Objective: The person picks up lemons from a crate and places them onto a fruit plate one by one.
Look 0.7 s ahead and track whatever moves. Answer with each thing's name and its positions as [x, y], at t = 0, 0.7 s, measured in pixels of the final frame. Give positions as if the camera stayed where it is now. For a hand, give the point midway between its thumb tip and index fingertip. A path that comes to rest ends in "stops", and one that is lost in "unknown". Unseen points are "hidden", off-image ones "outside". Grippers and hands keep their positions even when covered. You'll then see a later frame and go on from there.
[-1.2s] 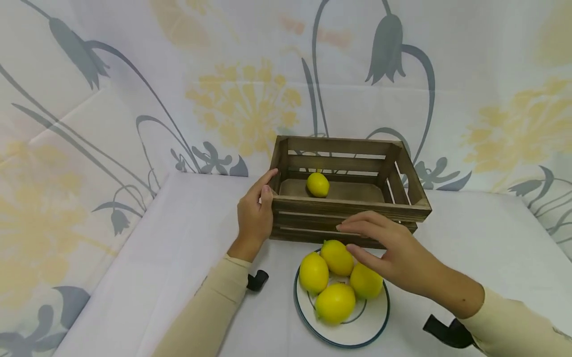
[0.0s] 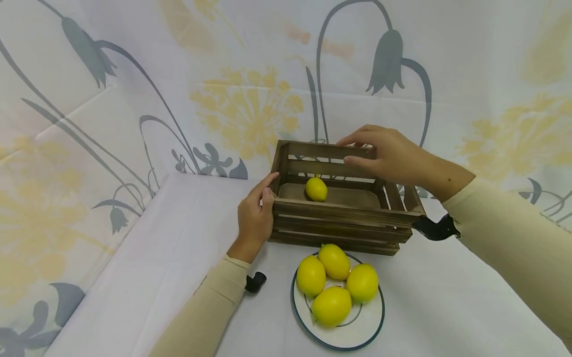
right hand: [343, 156] [326, 145]

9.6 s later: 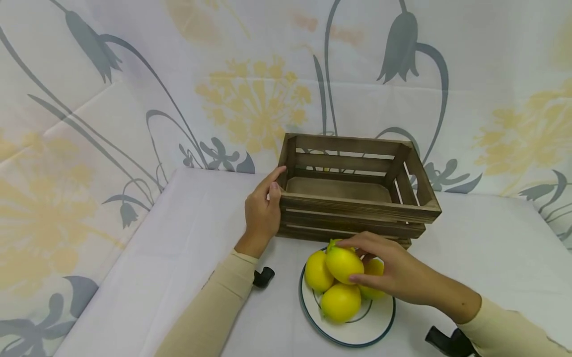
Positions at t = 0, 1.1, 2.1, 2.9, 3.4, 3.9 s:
yellow lemon: [344, 265] [344, 267] [346, 270] [348, 275] [349, 277] [350, 281]
right hand: [344, 263] [342, 266] [341, 266] [343, 272] [344, 276] [344, 279]

